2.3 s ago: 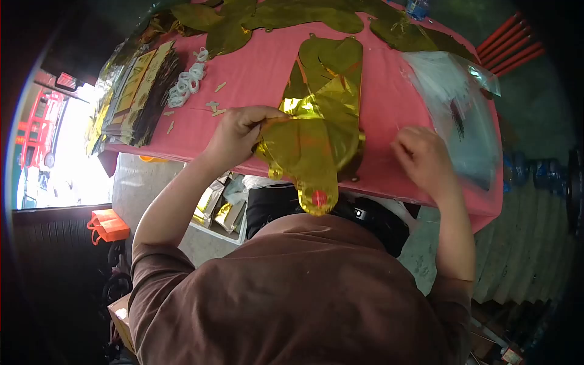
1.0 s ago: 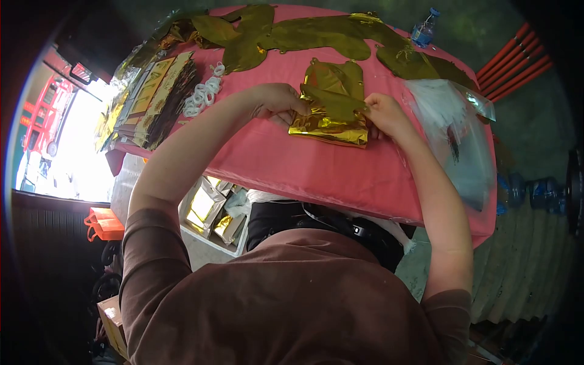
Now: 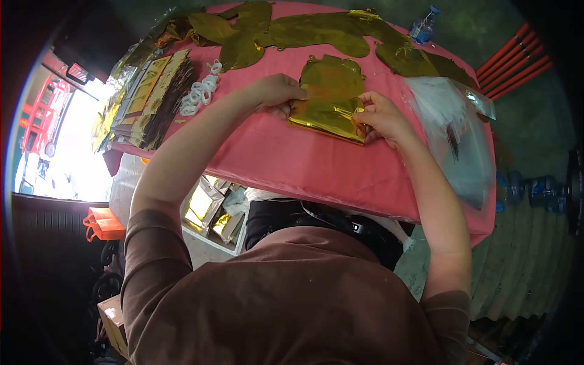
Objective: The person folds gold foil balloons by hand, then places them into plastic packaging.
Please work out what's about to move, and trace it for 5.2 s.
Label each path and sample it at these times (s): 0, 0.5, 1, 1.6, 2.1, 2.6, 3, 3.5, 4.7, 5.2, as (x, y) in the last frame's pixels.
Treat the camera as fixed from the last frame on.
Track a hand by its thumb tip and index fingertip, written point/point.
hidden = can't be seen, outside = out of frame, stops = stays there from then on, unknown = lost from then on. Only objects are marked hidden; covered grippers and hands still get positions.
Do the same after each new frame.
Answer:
left hand: (308, 97)/(302, 104) (286, 112)/(301, 104) (289, 120)/(290, 123) (316, 139)/(329, 115) (316, 140)/(327, 113) (316, 141)/(327, 113) (315, 129)/(327, 106) (287, 101)/(291, 78) (299, 88)/(300, 83) (304, 81)/(296, 73)
right hand: (354, 114)/(355, 102) (355, 115)/(356, 101) (354, 114)/(355, 101) (353, 112)/(355, 100) (367, 126)/(369, 106) (334, 119)/(338, 94) (331, 123)/(339, 94) stops

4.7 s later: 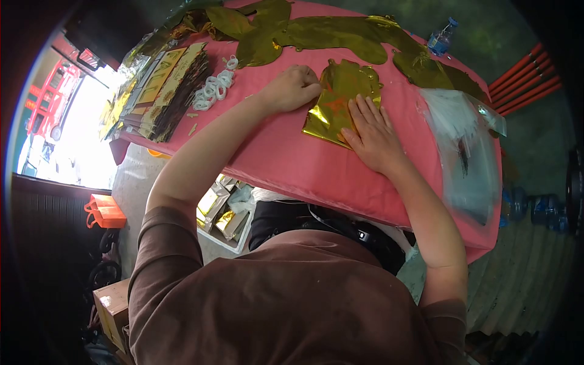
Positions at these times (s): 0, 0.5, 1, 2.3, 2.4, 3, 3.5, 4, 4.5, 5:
gold foil balloon: (343, 103) (342, 104) (343, 103) (342, 139) (341, 140) (340, 160) (342, 160) (333, 159) stops
left hand: (316, 90)/(318, 86) (321, 84)/(314, 75) (322, 84)/(313, 81) (321, 110)/(315, 109) (316, 110)/(312, 109) (307, 152)/(321, 141) (317, 184)/(332, 161) (312, 194)/(332, 161) (285, 141)/(295, 124) (297, 171)/(321, 145)

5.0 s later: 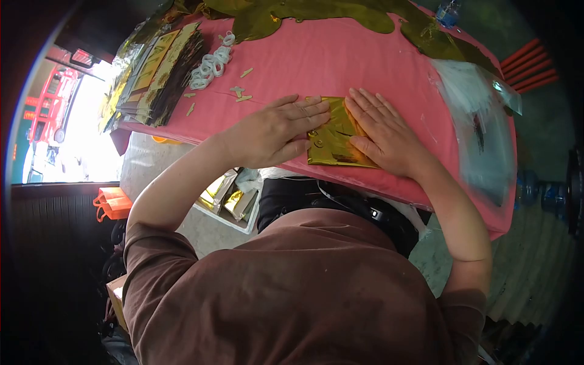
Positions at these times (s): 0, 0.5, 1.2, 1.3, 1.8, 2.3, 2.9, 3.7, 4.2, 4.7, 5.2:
gold foil balloon: (340, 132) (353, 142) (354, 67) (354, 68) (357, 71) (354, 71) (355, 71) (357, 72) (357, 72) (357, 72) (368, 63)
left hand: (302, 144)/(327, 115) (305, 143)/(330, 129) (331, 87)/(339, 85) (329, 86)/(338, 84) (224, 53)/(221, 53) (205, 30)/(196, 21) (196, 20)/(185, 14) (189, 16)/(180, 14) (189, 15)/(181, 14) (179, 14)/(176, 19) unknown
right hand: (357, 136)/(351, 97) (365, 135)/(353, 104) (378, 84)/(366, 85) (378, 85)/(367, 86) (381, 85)/(374, 89) (380, 85)/(373, 90) unknown

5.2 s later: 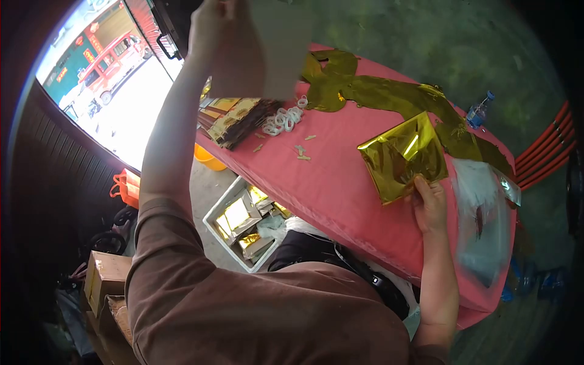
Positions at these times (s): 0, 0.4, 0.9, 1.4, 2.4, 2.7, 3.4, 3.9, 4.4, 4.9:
gold foil balloon: (403, 158) (375, 187) (372, 186) (394, 169) (418, 157) (418, 157) (414, 158) (367, 179) stops
grey cardboard backing card: (260, 50) (343, 163) (359, 181) stops
left hand: outside/(241, 2) (344, 107)/(339, 111) (308, 102)/(302, 104) (304, 98)/(299, 99) (361, 152)/(360, 147) (369, 154)/(366, 153) (337, 166)/(342, 164) (349, 161)/(354, 153) (365, 201)/(382, 180) (367, 201)/(384, 181)
right hand: (419, 179)/(411, 181) (396, 199)/(387, 195) (390, 194)/(382, 188) (415, 181)/(407, 176) (434, 175)/(427, 164) (434, 174)/(428, 162) (431, 173)/(425, 170) (385, 178)/(382, 185) (389, 182)/(388, 181) (376, 206)/(393, 169)

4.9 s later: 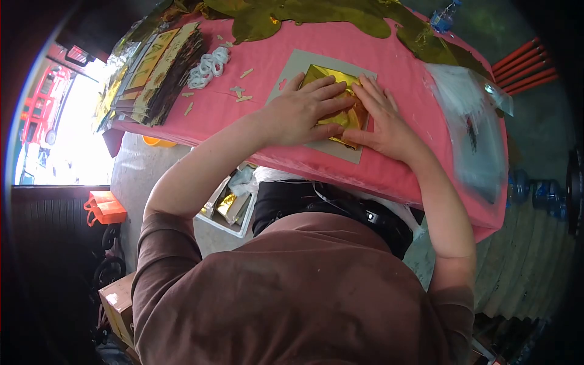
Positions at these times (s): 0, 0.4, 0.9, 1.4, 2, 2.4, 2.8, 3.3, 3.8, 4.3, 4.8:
gold foil balloon: (330, 106) (331, 107) (346, 111) (379, 120) (369, 117) stops
grey cardboard backing card: (321, 104) (321, 104) (342, 105) (375, 118) (367, 115) stops
clear plastic bag with printed text: hidden hidden hidden hidden hidden hidden (485, 144) (514, 135) (291, 84) (277, 78) (267, 79)
left hand: (335, 127)/(351, 99) (330, 135)/(338, 92) (338, 135)/(350, 94) (377, 147)/(383, 101) (356, 107)/(359, 89) (453, 141)/(460, 140) (450, 140)/(450, 134) (493, 88)/(492, 88) (245, 87)/(262, 78) (294, 119)/(304, 98) (335, 74)/(331, 63)
right hand: (349, 131)/(358, 82) (352, 150)/(363, 84) (388, 110)/(395, 83) (384, 118)/(392, 91) (382, 119)/(395, 92) (380, 121)/(389, 93) (376, 122)/(388, 90) (380, 119)/(392, 92) (381, 119)/(392, 90) unknown

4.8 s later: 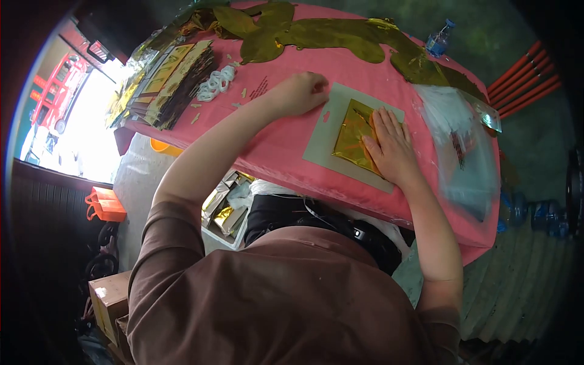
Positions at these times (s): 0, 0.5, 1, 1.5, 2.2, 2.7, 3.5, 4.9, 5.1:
left hand: (326, 96)/(325, 86) (338, 105)/(322, 107) (313, 102)/(299, 99) (306, 101)/(303, 88) (308, 97)/(301, 87) (308, 99)/(300, 88) (309, 98)/(296, 89) (310, 101)/(307, 95) (314, 108)/(308, 103)

